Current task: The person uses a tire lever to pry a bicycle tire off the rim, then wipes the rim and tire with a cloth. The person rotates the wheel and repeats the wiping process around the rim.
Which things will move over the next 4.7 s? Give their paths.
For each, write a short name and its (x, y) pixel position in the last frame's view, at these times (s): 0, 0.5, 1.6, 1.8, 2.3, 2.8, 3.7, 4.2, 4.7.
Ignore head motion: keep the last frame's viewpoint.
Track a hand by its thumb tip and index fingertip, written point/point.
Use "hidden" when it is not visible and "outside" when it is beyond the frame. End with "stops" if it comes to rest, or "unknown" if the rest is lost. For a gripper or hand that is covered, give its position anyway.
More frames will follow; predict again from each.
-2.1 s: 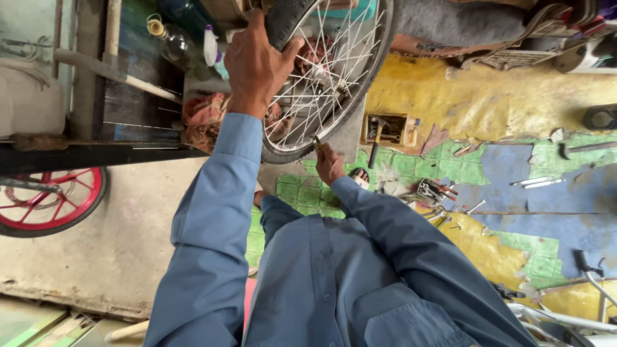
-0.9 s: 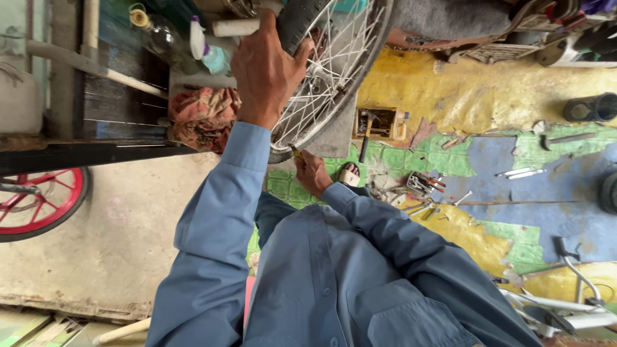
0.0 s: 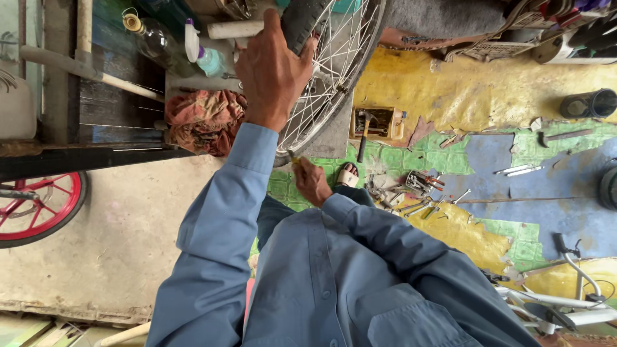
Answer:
bicycle wheel with black tire and silver spokes: (318, 63) (316, 64) (315, 65) (314, 66) (314, 71) (312, 70) (315, 69) (321, 69) (326, 82)
yellow and black utility knife: (296, 162) (292, 163) (289, 168) (288, 166) (293, 161) (300, 158) (301, 158) (309, 151) (340, 152)
left hand: (312, 40)/(279, 22) (303, 40)/(270, 19) (306, 45)/(271, 24) (303, 46)/(271, 31) (302, 50)/(270, 39) (298, 51)/(267, 40) (305, 51)/(274, 44) (309, 57)/(274, 41) (304, 128)/(272, 111)
right hand: (296, 165)/(297, 167) (290, 166)/(288, 164) (285, 169)/(284, 173) (278, 173)/(281, 174) (291, 162)/(293, 162) (299, 161)/(301, 164) (301, 158)/(305, 163) (306, 152)/(307, 152) (335, 148)/(337, 151)

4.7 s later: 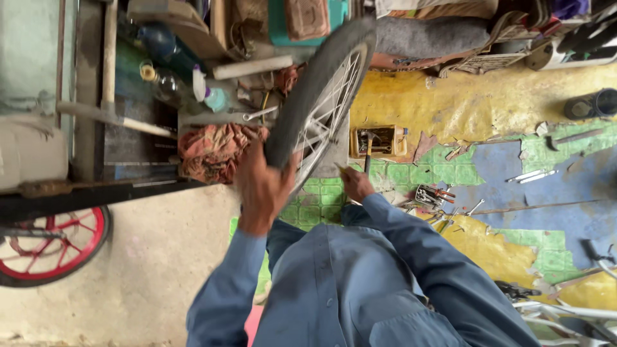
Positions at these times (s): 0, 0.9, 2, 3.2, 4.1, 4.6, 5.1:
bicycle wheel with black tire and silver spokes: (318, 108) (345, 101) (341, 87) (318, 98) (322, 98) (322, 95) (304, 115)
yellow and black utility knife: (343, 172) (365, 169) (354, 128) (313, 169) (309, 175) (326, 176) (358, 152)
left hand: (302, 151)/(272, 138) (326, 113)/(315, 73) (328, 94)/(305, 61) (292, 84)/(261, 49) (306, 84)/(280, 57) (302, 84)/(278, 63) (275, 149)/(254, 142)
right hand: (338, 168)/(341, 171) (355, 166)/(361, 170) (347, 129)/(346, 127) (310, 167)/(310, 166) (307, 168)/(310, 178) (321, 174)/(323, 177) (351, 155)/(350, 155)

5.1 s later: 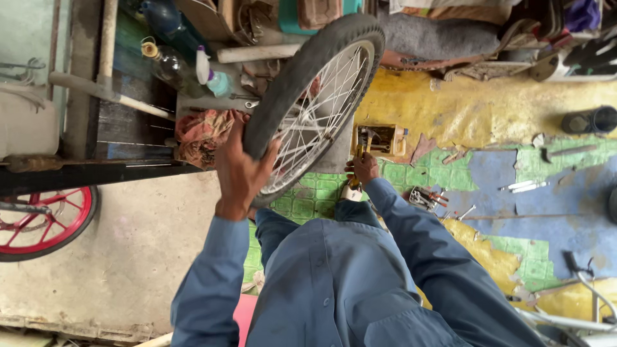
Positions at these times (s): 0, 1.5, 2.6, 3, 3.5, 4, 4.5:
bicycle wheel with black tire and silver spokes: (310, 108) (263, 144) (300, 111) (304, 107) (312, 100) (312, 95) (307, 97)
yellow and black utility knife: (361, 149) (329, 136) stops
small reddish-brown cloth: (308, 91) (304, 48) (494, 162) (498, 161) (350, 128) (312, 159) (301, 149)
left hand: (278, 140)/(256, 131) (248, 192)/(234, 196) (287, 145)/(258, 137) (294, 140)/(266, 129) (276, 125)/(271, 113) (273, 117)/(276, 117) (268, 114)/(260, 97)
right hand: (352, 152)/(350, 152) (327, 46)/(326, 41) (541, 173)/(536, 168) (494, 147)/(494, 143) (354, 107)/(335, 102) (306, 149)/(312, 126) (279, 192)/(276, 172)

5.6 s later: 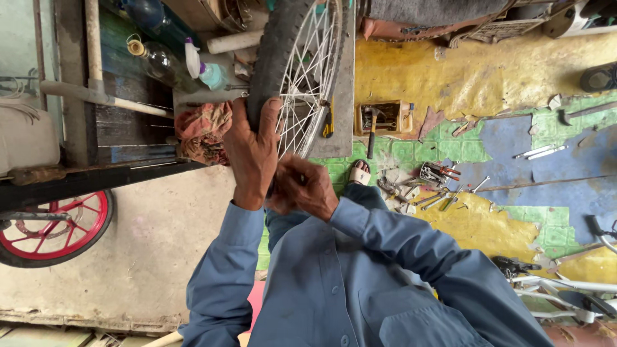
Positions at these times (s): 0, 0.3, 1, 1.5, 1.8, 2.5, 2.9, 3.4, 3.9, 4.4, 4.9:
small reddish-brown cloth: (286, 191) (293, 166) (304, 141) (305, 136) (293, 168) (334, 85) (324, 85) (315, 143) (307, 147) (314, 155) (312, 186)
left hand: (276, 103)/(264, 108) (271, 102)/(261, 102) (264, 106)/(253, 100) (264, 103)/(253, 104) (264, 104)/(252, 106) (274, 113)/(259, 113) (284, 114)/(264, 116) (271, 107)/(246, 100) (271, 105)/(253, 105) (262, 107)/(251, 109) (269, 106)/(253, 103)
right hand: (283, 175)/(280, 169) (288, 176)/(284, 169) (309, 130)/(306, 119) (320, 117)/(323, 104) (303, 160)/(297, 158) (341, 79)/(341, 69) (326, 91)/(324, 95) (310, 139)/(312, 128) (302, 154)/(302, 149) (310, 164)/(306, 151) (310, 171)/(307, 162)

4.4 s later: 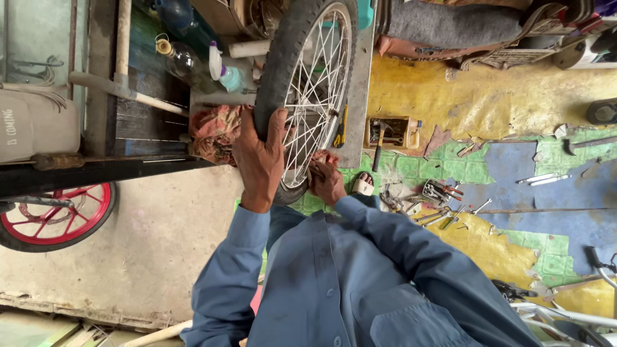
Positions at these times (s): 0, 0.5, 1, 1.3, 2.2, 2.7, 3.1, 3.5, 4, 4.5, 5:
bicycle wheel with black tire and silver spokes: (307, 96) (309, 98) (309, 97) (289, 104) (297, 99) (289, 101) (289, 114) (278, 107) (287, 108) (289, 107) (292, 106)
small reddish-brown cloth: (322, 164) (317, 194) (325, 188) (336, 158) (312, 202) (314, 178) (295, 200) (308, 185) (303, 178) (305, 176) (305, 170)
left hand: (281, 114)/(269, 114) (288, 113)/(271, 109) (292, 123)/(274, 123) (286, 123)/(264, 116) (298, 143)/(269, 133) (293, 139)/(265, 119) (288, 102)/(265, 84) (259, 91)/(239, 69) (273, 87)/(251, 72) (273, 86)/(250, 70) (277, 82)/(251, 64)
right hand: (317, 172)/(314, 159) (316, 179)/(314, 170) (324, 166)/(319, 164) (329, 135)/(328, 130) (316, 189)/(308, 180) (314, 181)/(312, 167) (294, 199)/(290, 186) (298, 179)/(296, 167) (299, 173)/(293, 162) (297, 170)/(294, 163) (301, 156)/(298, 156)

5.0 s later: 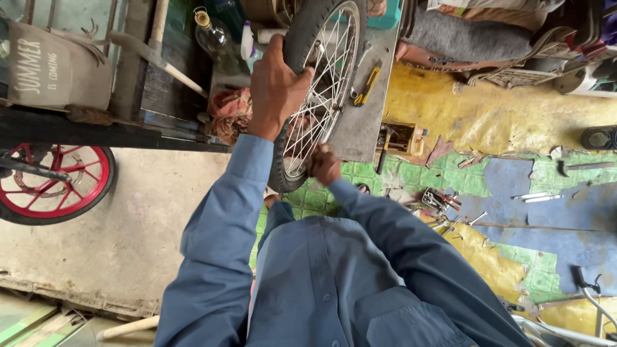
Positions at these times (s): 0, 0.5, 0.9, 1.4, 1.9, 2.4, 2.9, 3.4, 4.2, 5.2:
bicycle wheel with black tire and silver spokes: (318, 92) (318, 90) (318, 90) (305, 93) (327, 104) (338, 93) (327, 92) (331, 94) (323, 93) (326, 91)
small reddish-brown cloth: (316, 162) (324, 149) (316, 149) (314, 156) (302, 183) (295, 186) (309, 164) (302, 175) (290, 182) (318, 163)
left hand: (307, 66)/(284, 46) (307, 68)/(284, 43) (311, 68)/(287, 47) (297, 153)/(250, 121) (316, 125)/(297, 76) (323, 89)/(315, 36) (310, 77)/(301, 28) (318, 78)/(305, 30) (304, 76)/(290, 28) (309, 73)/(294, 26)
right hand: (314, 147)/(311, 148) (321, 125)/(328, 110) (319, 133)/(322, 125) (313, 138)/(310, 130) (313, 169)/(311, 160) (293, 191)/(289, 182) (299, 173)/(297, 161) (298, 173)/(302, 175) (295, 186)/(294, 177) (306, 164)/(306, 161)

